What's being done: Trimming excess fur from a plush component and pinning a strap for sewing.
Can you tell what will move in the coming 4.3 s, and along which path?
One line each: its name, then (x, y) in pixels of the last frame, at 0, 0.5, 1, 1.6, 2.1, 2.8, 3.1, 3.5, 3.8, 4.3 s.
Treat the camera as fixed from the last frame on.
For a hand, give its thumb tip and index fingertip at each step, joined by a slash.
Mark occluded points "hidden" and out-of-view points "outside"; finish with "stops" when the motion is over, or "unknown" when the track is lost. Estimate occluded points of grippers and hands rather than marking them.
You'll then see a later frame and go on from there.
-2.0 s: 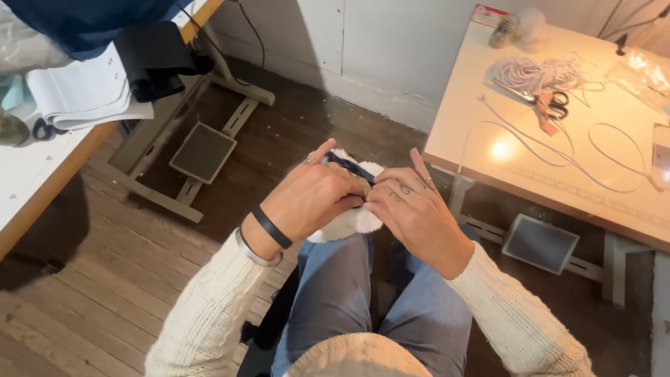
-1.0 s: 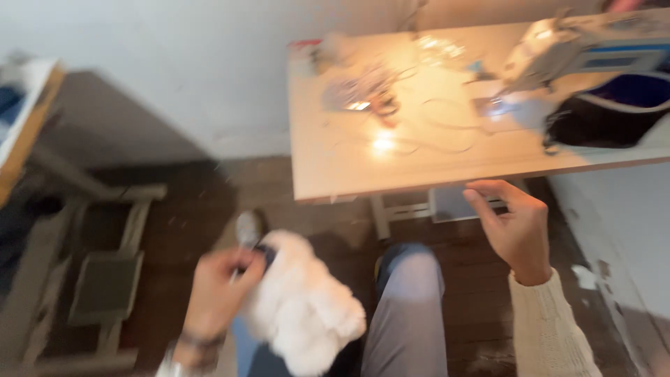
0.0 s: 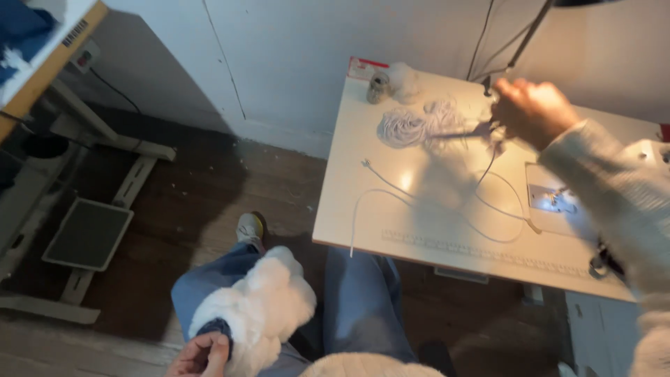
white furry plush paw with navy cuff: (256, 311) (267, 317) outside (275, 372) (266, 371) outside outside outside outside outside
black-handled scissors with pink fabric tag: (482, 130) (569, 223) (397, 367) (390, 350) (391, 350) (316, 346) (337, 323) (344, 329) (348, 334) (356, 338)
left hand: (224, 346)/(223, 344) (227, 351)/(225, 349) outside outside outside outside outside outside outside outside
right hand: (505, 111)/(507, 109) (565, 245)/(540, 236) (407, 355)/(407, 368) (407, 370)/(410, 353) (416, 374)/(406, 350) outside/(289, 342) outside/(302, 335) outside/(307, 361) outside/(307, 350) outside/(309, 369)

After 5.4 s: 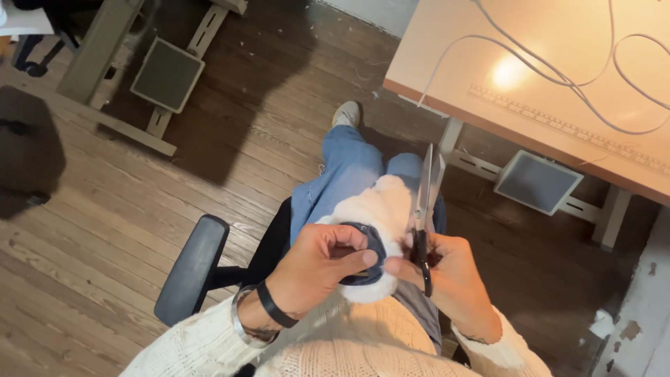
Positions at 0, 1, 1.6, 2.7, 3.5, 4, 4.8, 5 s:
white furry plush paw with navy cuff: (372, 230) (396, 233) (416, 234) (415, 232) (408, 234) (401, 236) (402, 237) (407, 233)
black-handled scissors with pink fabric tag: (422, 222) (501, 314) (522, 336) (528, 327) (506, 317) (500, 314) (513, 324) (504, 334)
left hand: (371, 261)/(373, 260) (399, 271)/(401, 267) (426, 284)/(425, 281) (423, 279)/(423, 277) (411, 274)/(415, 277) (411, 279)/(415, 282) (410, 278)/(413, 282) (412, 274)/(416, 276)
right hand: (393, 268)/(400, 254) (506, 371)/(523, 314) outside outside outside/(546, 347) outside/(558, 356) outside/(577, 375) outside

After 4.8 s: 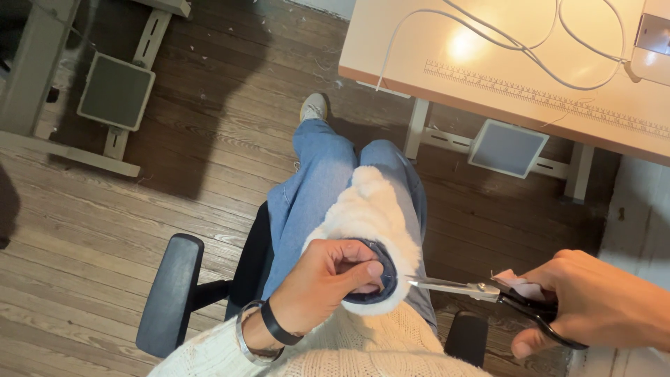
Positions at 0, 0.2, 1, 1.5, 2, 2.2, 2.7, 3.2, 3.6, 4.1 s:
white furry plush paw with navy cuff: (366, 230) (372, 226) (363, 241) (343, 238) (340, 236) (342, 236) (340, 238) (342, 237) (350, 226) (383, 228)
black-handled scissors with pink fabric tag: (489, 292) (482, 303) (468, 202) (429, 191) (432, 195) (430, 194) (436, 202) (439, 201) (456, 203) (472, 301)
left hand: (380, 272)/(384, 275) (382, 267)/(386, 268) (374, 257)/(371, 254) (331, 248)/(325, 250) (330, 254)/(325, 249) (334, 250)/(327, 252) (329, 250)/(324, 243) (333, 251)/(331, 246) (350, 253)/(349, 245) (378, 266)/(381, 256)
right hand: (509, 362)/(553, 332) (499, 366)/(544, 353) (408, 263)/(369, 168) (371, 225)/(385, 195) (372, 224)/(395, 201) (372, 223)/(393, 201) (375, 222)/(387, 187) (382, 225)/(395, 193) (430, 255)/(433, 189) (483, 368)/(525, 347)

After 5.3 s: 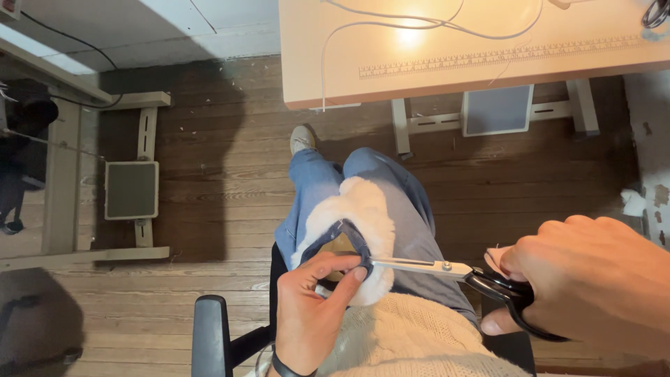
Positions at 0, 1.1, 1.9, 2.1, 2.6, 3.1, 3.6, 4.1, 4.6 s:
white furry plush paw with navy cuff: (351, 232) (345, 236) (342, 237) (342, 238) (340, 234) (356, 217) (396, 200) (401, 196) (397, 193)
black-handled scissors with pink fabric tag: (459, 271) (434, 281) (420, 282) (423, 283) (438, 281) (481, 302) (482, 294) (491, 287) (487, 282)
left hand: (362, 276)/(362, 266) (354, 281)/(356, 271) (352, 285)/(352, 272) (353, 286)/(354, 271) (354, 283)/(351, 276) (390, 260)/(384, 247) (443, 226)/(438, 217) stops
right hand: (494, 330)/(526, 298) (487, 335)/(525, 295) (469, 329)/(516, 297) (471, 330)/(513, 303) (481, 340)/(530, 311) (544, 320)/(532, 343) (475, 320)/(475, 360) (489, 323)/(473, 347) (481, 319)/(480, 351)

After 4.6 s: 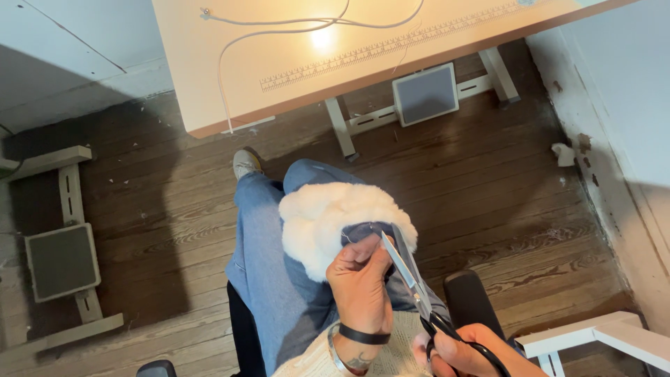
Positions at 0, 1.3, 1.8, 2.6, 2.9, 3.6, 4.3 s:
white furry plush paw with navy cuff: (340, 225) (268, 288) (277, 307) (194, 375) (302, 297) (299, 267) (307, 238)
black-handled scissors with pink fabric tag: (422, 302) (483, 81) (445, 11) outside stops
left hand: (386, 249)/(380, 243) (210, 349)/(201, 334) (227, 372)/(235, 363) outside (265, 331)/(270, 316) (266, 299)/(271, 283) (244, 228)/(247, 217)
right hand: (438, 335)/(445, 367) (471, 131)/(500, 142) unknown

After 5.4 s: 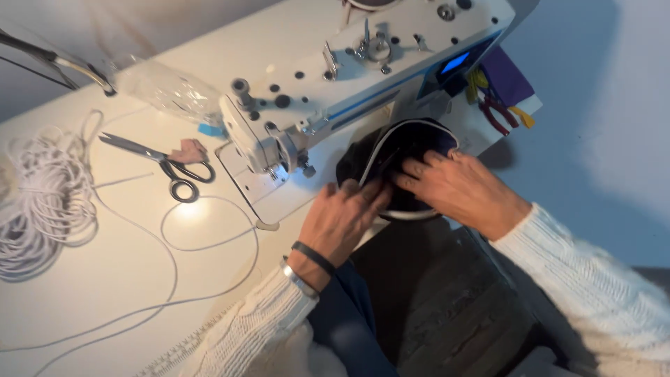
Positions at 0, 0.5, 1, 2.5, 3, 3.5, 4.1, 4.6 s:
black zippered pouch with white trim: (400, 168) (391, 170) (388, 169) (414, 169) (402, 171) (401, 170) (405, 176) (394, 173)
left hand: (371, 213)/(385, 199) (361, 209)/(363, 200) (353, 210)/(349, 207) (386, 207)/(386, 204) (370, 204)/(365, 200) (371, 223)/(366, 224) (363, 218)/(361, 212) (370, 211)/(370, 207)
right hand: (415, 190)/(404, 178) (425, 178)/(428, 169) (424, 126)/(436, 134) (400, 179)/(386, 173) (455, 192)/(437, 168) (442, 176)/(443, 159) (447, 211)/(437, 195) (426, 190)/(447, 175)

